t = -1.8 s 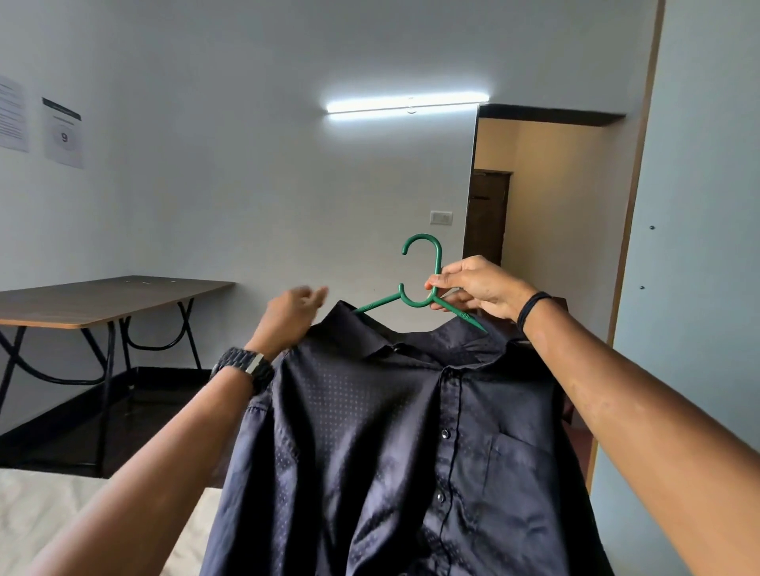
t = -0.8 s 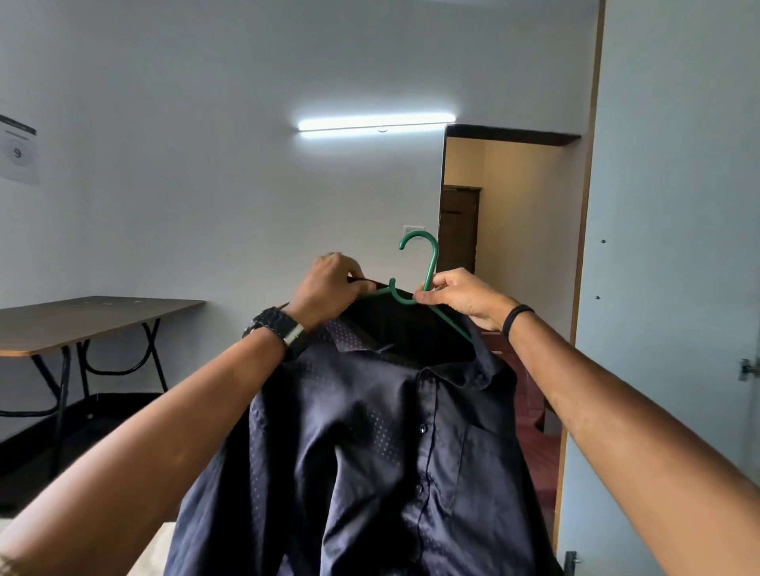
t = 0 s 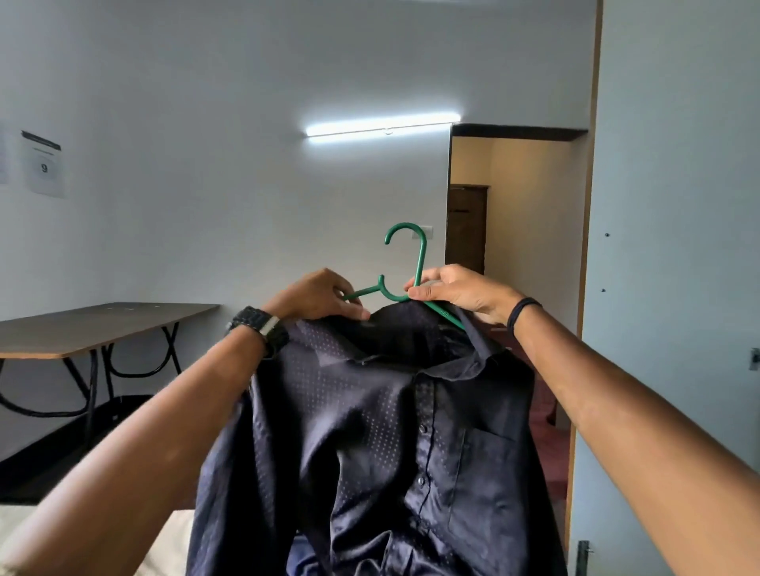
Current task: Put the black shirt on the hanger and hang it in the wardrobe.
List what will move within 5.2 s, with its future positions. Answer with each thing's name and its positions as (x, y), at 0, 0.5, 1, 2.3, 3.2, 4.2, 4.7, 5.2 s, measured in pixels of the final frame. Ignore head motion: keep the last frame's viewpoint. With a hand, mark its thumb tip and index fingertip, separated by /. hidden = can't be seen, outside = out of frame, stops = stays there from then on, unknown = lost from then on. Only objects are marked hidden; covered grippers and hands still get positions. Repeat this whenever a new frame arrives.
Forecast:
black button-up shirt: (380, 451) (340, 426) (351, 559) outside outside outside outside outside
green plastic hanger: (406, 295) (405, 245) (376, 386) (354, 539) (346, 541) stops
left hand: (371, 313)/(357, 314) (341, 240)/(321, 243) (314, 403)/(303, 404) (325, 572)/outside (333, 558)/outside (334, 568)/(342, 574) outside/(345, 564) (339, 571)/(343, 565)
right hand: (408, 293)/(405, 294) (413, 258)/(399, 260) (391, 395)/(389, 407) (396, 546)/outside (351, 564)/(347, 559) (345, 568)/(339, 571) stops

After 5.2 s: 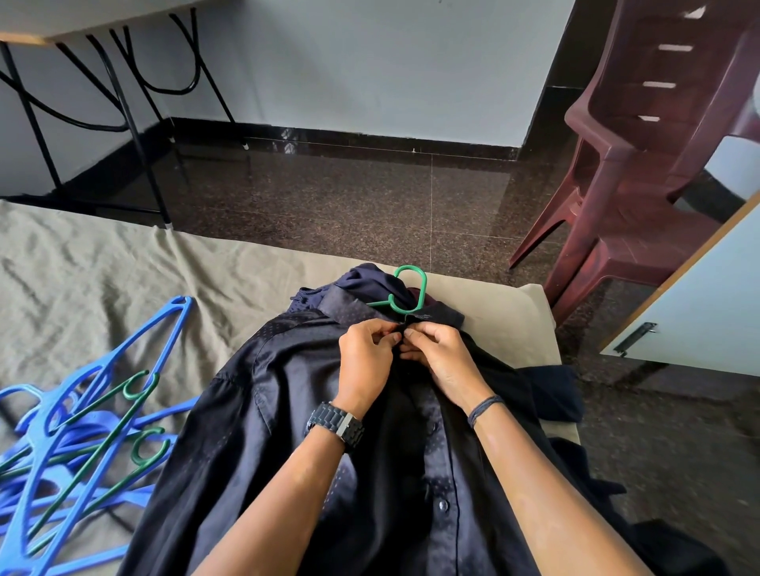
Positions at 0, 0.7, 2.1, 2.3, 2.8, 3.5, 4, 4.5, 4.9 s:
black button-up shirt: (392, 457) (388, 455) (395, 419) (404, 416) (420, 306) hidden hidden hidden hidden
green plastic hanger: (407, 309) (408, 308) (409, 307) (409, 298) (491, 59) hidden hidden hidden hidden
left hand: (395, 333)/(399, 328) (389, 337)/(395, 337) (388, 302)/(377, 288) (389, 289)/(376, 279) (433, 43)/(417, 48) unknown
right hand: (406, 332)/(395, 333) (398, 337)/(397, 342) (423, 296)/(430, 301) (431, 300)/(438, 299) (556, 64)/(538, 67) unknown

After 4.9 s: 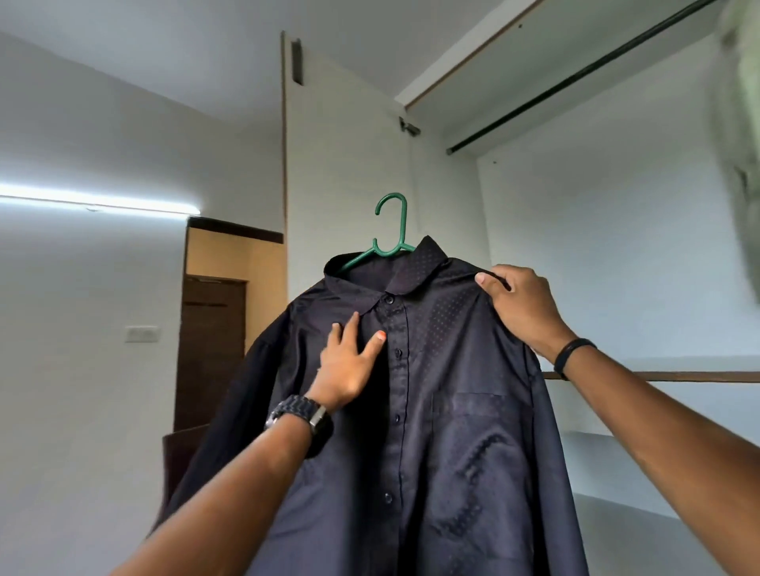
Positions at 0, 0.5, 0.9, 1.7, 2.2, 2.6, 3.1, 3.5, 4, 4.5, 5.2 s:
black button-up shirt: (404, 428) (481, 344) (522, 226) (624, 170) (674, 153) (709, 122) (746, 100) outside (757, 108) (722, 154) (700, 157)
green plastic hanger: (393, 249) (461, 248) (497, 160) (588, 96) (628, 83) (650, 64) (672, 48) (682, 50) (668, 57) (668, 57) hidden
left hand: (382, 334)/(354, 310) (444, 308)/(433, 296) (471, 220)/(467, 222) (574, 163)/(570, 164) (646, 116)/(633, 117) (691, 121)/(680, 96) (710, 98)/(696, 87) (734, 96)/(722, 85) (741, 107)/(731, 91) (744, 141)/(749, 134) (713, 199)/(715, 196)
right hand: (479, 270)/(495, 298) (520, 268)/(535, 285) (562, 172)/(557, 175) (642, 97)/(641, 103) (678, 59)/(689, 66) (698, 38)/(709, 39) (712, 18)/(717, 18) (719, 32)/(727, 14) (726, 67)/(731, 47) (741, 142)/(746, 121) (736, 198)/outside

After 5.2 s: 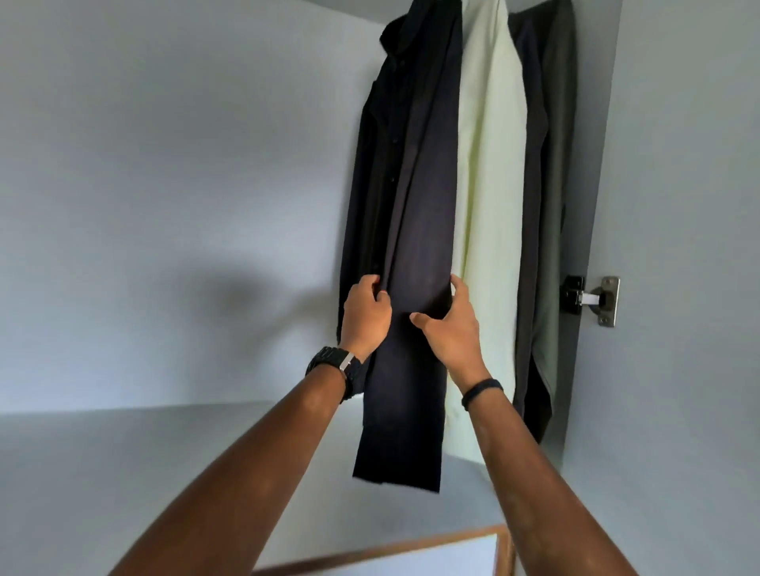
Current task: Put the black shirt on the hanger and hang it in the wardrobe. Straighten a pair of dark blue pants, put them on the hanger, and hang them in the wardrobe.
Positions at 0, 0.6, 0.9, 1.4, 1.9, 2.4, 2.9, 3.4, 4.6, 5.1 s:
black button-up shirt: (404, 238) (408, 344) hidden hidden hidden hidden hidden hidden hidden hidden
left hand: (381, 290)/(379, 278) outside unknown
right hand: (412, 316)/(442, 276) outside unknown

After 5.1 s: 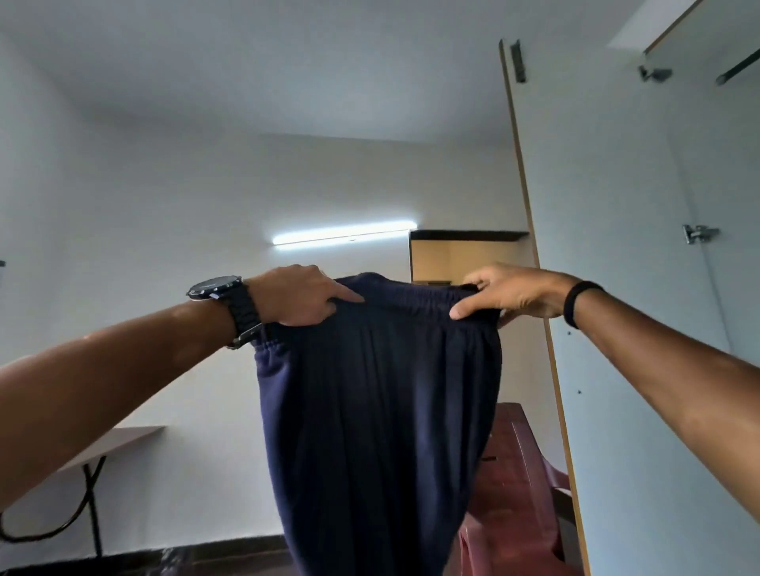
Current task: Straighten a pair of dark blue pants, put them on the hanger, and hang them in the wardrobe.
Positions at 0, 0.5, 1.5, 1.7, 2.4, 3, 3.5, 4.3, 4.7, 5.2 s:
dark blue pants: (380, 433) (446, 388) (422, 318) (405, 326) (497, 265) (413, 339) (446, 357) outside outside outside
left hand: (336, 297)/(368, 290) (356, 252)/(364, 252) (404, 191)/(401, 182) (405, 203)/(396, 208) (396, 115)/(380, 98) (383, 239)/(385, 208) (430, 263)/(421, 242) (220, 473)/(232, 460) outside unknown
right hand: (448, 315)/(453, 309) (418, 228)/(448, 197) (413, 173)/(419, 138) (396, 190)/(435, 156) (453, 116)/(445, 115) (429, 232)/(430, 230) (460, 251)/(477, 254) (249, 492)/(283, 504) outside unknown

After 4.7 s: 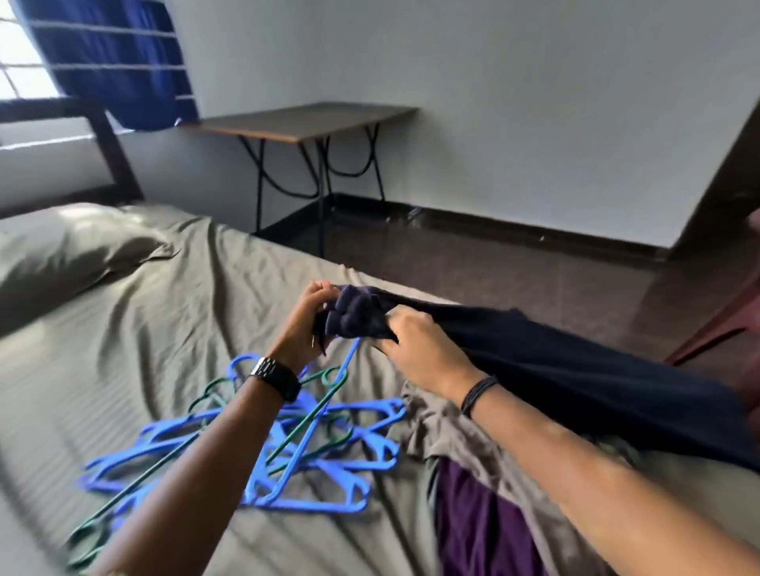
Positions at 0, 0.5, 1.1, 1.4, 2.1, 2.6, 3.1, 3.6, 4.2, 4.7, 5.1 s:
dark blue pants: (546, 374) (501, 402) (529, 400) (480, 391) (534, 393) (559, 386) (604, 389) (601, 382) (487, 400) (469, 407) (457, 410)
left hand: (344, 297)/(332, 298) (275, 414)/(307, 382) (463, 391)/(464, 371) (601, 405)/(606, 372) (723, 473)/(700, 424) (746, 416)/(722, 393) (749, 411)/(732, 394) (648, 227)/(698, 269) (364, 374)/(364, 369) (321, 388)/(313, 354) (390, 406)/(368, 412)
right hand: (371, 336)/(383, 334) (330, 456)/(319, 415) (466, 424)/(463, 403) (621, 425)/(622, 396) (739, 436)/(724, 433) outside outside (689, 262)/(668, 259) (362, 416)/(342, 396) (338, 417)/(327, 394) (418, 404)/(429, 389)

